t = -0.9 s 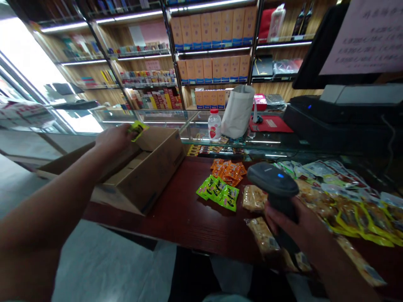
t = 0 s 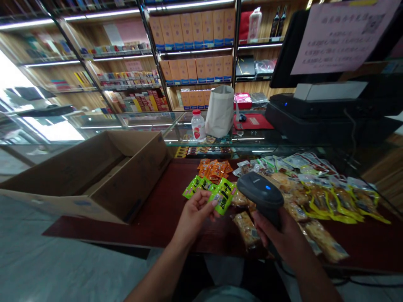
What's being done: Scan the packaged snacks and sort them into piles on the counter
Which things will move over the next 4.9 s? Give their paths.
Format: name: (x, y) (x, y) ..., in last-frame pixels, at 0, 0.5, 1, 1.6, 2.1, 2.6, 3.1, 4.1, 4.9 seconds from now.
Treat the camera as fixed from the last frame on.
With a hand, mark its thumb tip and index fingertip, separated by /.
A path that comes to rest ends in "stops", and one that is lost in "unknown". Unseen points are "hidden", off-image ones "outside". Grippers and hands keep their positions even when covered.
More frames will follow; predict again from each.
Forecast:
dark handheld barcode scanner: (262, 196) (250, 202) (272, 202) (244, 215) (242, 216) (251, 213) (254, 213) hidden hidden
green snack packet: (223, 195) (233, 223) (228, 199) (212, 195) (212, 195) (200, 211) (199, 227) hidden hidden
left hand: (220, 201)/(213, 199) (227, 211)/(228, 204) (227, 205)/(224, 204) (206, 196)/(201, 200) (205, 196)/(200, 200) (196, 208)/(191, 213) (194, 222)/(190, 223) unknown
right hand: (251, 211)/(257, 219) (239, 222)/(244, 216) (256, 215)/(258, 216) (243, 230)/(242, 221) (241, 231)/(241, 224) (248, 229)/(249, 221) (251, 227)/(252, 222) unknown

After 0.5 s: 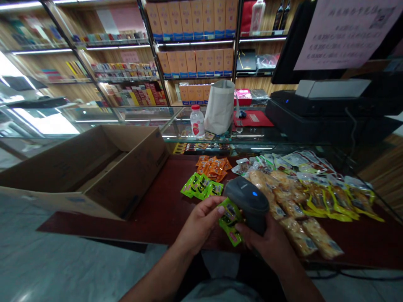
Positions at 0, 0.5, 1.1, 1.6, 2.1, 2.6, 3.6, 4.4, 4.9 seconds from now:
dark handheld barcode scanner: (249, 200) (271, 200) (243, 212) (241, 213) (250, 211) (253, 210) hidden hidden (247, 205)
green snack packet: (231, 221) (227, 197) (210, 193) (211, 193) (198, 208) (197, 224) hidden hidden (175, 161)
left hand: (226, 209)/(227, 202) (226, 203)/(223, 201) (205, 193)/(200, 197) (203, 193)/(198, 197) (194, 205)/(188, 209) (192, 219)/(187, 219) unknown
right hand: (238, 220)/(243, 213) (255, 213)/(256, 214) (242, 228)/(240, 219) (239, 228)/(239, 221) (246, 227)/(247, 219) (249, 225)/(250, 219) unknown

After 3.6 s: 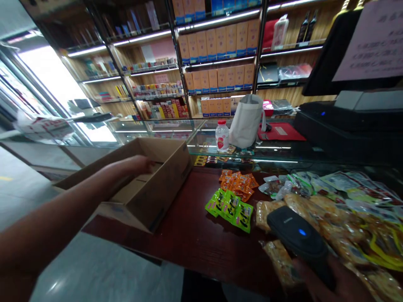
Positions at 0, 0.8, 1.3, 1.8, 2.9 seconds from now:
green snack packet: hidden hidden (209, 178) (233, 199) (202, 183)

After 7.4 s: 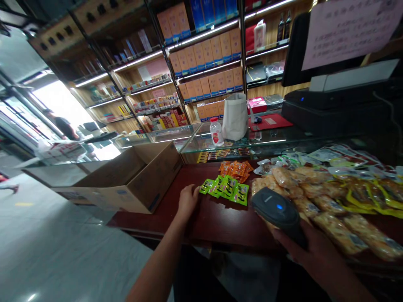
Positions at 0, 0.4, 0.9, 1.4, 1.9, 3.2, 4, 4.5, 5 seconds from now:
dark handheld barcode scanner: (277, 212) (279, 219) (280, 217) (266, 217) (263, 216) (273, 212) (285, 213) (280, 213) (282, 216)
green snack packet: (207, 186) (200, 184) (201, 183) (225, 186) (226, 185) (182, 168) (186, 164) stops
left hand: (198, 188)/(197, 188) (199, 189)/(197, 190) (196, 189)/(195, 190) (219, 192)/(216, 190) (218, 192)/(216, 191) (180, 168)/(179, 168) (191, 168)/(189, 169) (210, 182)/(206, 186) (218, 187)/(212, 191)
right hand: (275, 228)/(276, 224) (276, 234)/(276, 229) (277, 233)/(276, 230) (264, 234)/(261, 219) (262, 231)/(260, 217) (269, 226)/(270, 217) (278, 226)/(278, 218) (279, 230)/(274, 215) (277, 230)/(275, 221)

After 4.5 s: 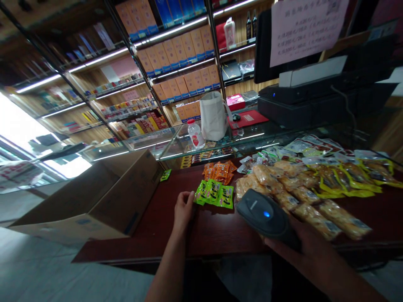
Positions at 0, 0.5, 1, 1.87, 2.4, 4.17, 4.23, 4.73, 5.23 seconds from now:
dark handheld barcode scanner: (264, 217) (267, 218) (268, 220) (259, 225) (259, 228) (266, 226) (267, 225) (261, 224) (261, 225)
green snack packet: (200, 193) (201, 192) (192, 190) (214, 200) (217, 198) (173, 174) stops
green snack packet: (207, 192) (207, 192) (207, 192) (207, 192) (207, 192) (207, 192) (207, 192) (199, 195) (202, 195)
left hand: (193, 191)/(191, 195) (202, 196)/(197, 200) (189, 189)/(188, 194) (208, 204)/(202, 206) (209, 202)/(205, 203) (177, 175)/(176, 179) (180, 177)/(178, 182) (198, 196)/(191, 198) unknown
right hand: (265, 237)/(259, 220) (264, 236)/(261, 224) (264, 236)/(262, 224) (258, 244)/(259, 241) (257, 249)/(254, 235) (263, 245)/(261, 231) (263, 243)/(262, 232) (260, 241)/(258, 229) (260, 242)/(257, 226)

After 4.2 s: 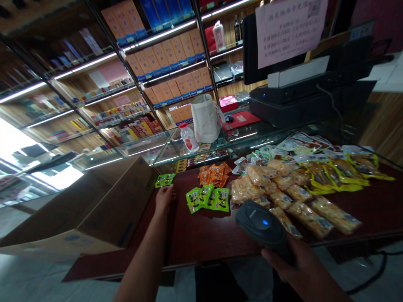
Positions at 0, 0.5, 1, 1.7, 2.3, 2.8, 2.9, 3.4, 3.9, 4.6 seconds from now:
dark handheld barcode scanner: (263, 226) (256, 226) (256, 227) (254, 227) (243, 230) (242, 204) (240, 187) (228, 171) (240, 148) hidden
green snack packet: (194, 200) (192, 201) (194, 201) (198, 202) (197, 201) (173, 192) (164, 184) (163, 180) stops
left hand: (175, 183)/(174, 187) (194, 201)/(187, 204) unknown
right hand: (259, 246)/(258, 234) (255, 244)/(254, 231) (256, 245)/(253, 228) (253, 248)/(250, 232) (242, 249)/(239, 231) (240, 221)/(243, 219) (238, 204)/(246, 212) (224, 178)/(232, 187) (236, 164)/(248, 167) unknown

